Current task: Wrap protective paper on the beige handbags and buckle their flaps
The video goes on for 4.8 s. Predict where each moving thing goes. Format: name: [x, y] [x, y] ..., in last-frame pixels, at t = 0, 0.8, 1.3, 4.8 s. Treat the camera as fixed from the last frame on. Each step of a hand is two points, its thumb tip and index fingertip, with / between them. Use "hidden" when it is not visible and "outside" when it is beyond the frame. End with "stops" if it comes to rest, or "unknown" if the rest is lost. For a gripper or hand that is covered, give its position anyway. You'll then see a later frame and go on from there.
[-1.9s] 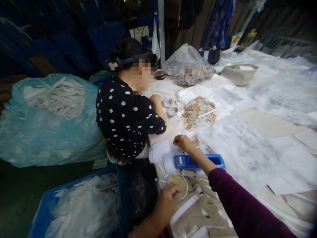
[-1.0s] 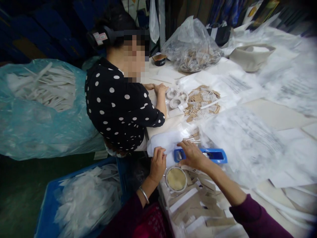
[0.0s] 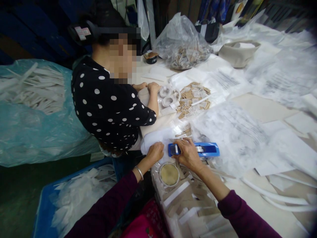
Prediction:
small white protective paper sheet: [157, 139] [160, 139] [161, 145] outside
left hand: [161, 151]/[163, 153] [159, 148]/[159, 148] [165, 146]/[169, 141] unknown
right hand: [174, 153]/[174, 146] [171, 158]/[171, 150] [176, 148]/[174, 140] outside

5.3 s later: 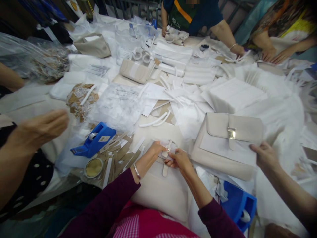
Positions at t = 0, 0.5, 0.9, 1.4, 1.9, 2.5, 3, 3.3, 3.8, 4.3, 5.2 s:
beige handbag with buckle flap: [163, 183] [163, 188] [163, 188] [163, 192] [164, 181] [164, 174] [166, 173] [166, 173] [165, 172] [166, 172] [170, 179]
small white protective paper sheet: [167, 149] [168, 151] [167, 152] [167, 148] [166, 144] [160, 137] [160, 137] [160, 137] [162, 137] [162, 139] [165, 144]

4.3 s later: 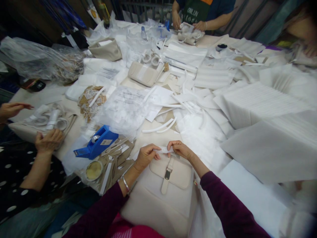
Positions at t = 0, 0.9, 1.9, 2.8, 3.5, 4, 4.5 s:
beige handbag with buckle flap: [162, 194] [164, 201] [176, 204] [165, 202] [166, 212] [165, 209] [167, 197]
small white protective paper sheet: [164, 150] [167, 157] [174, 168] [169, 161] [173, 160] [171, 161] [173, 163]
left hand: [156, 152]/[160, 150] [173, 157]/[170, 153] [167, 167]/[167, 161] [168, 164]/[170, 161] [170, 162]/[172, 159] [171, 163]/[172, 165] [175, 163]/[173, 162]
right hand: [171, 148]/[168, 150] [172, 158]/[170, 151] [171, 164]/[170, 163] [172, 168]/[171, 175] [170, 159]/[174, 164] [173, 160]/[176, 165] outside

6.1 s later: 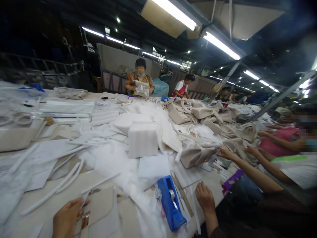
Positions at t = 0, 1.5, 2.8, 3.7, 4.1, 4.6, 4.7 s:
small white protective paper sheet: hidden [84, 196] [77, 198] [76, 197] [80, 197] [76, 210] [78, 212]

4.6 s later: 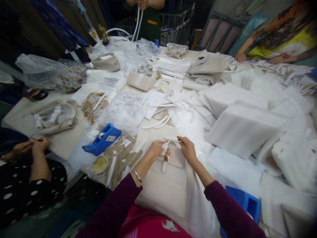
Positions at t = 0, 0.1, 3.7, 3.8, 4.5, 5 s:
beige handbag with buckle flap: [163, 180] [164, 180] [154, 174] [150, 175] [146, 168] [148, 168]
small white protective paper sheet: [165, 147] [165, 149] [158, 149] [157, 147] [140, 156] [144, 154]
left hand: [166, 149]/[165, 142] [166, 151]/[164, 146] [147, 154]/[149, 148] [144, 151]/[146, 145] [126, 158]/[125, 143] [126, 159]/[125, 140]
right hand: [181, 143]/[177, 137] [187, 154]/[184, 148] [170, 164]/[172, 159] [167, 162]/[168, 159] [163, 157]/[168, 150] [164, 155]/[168, 152]

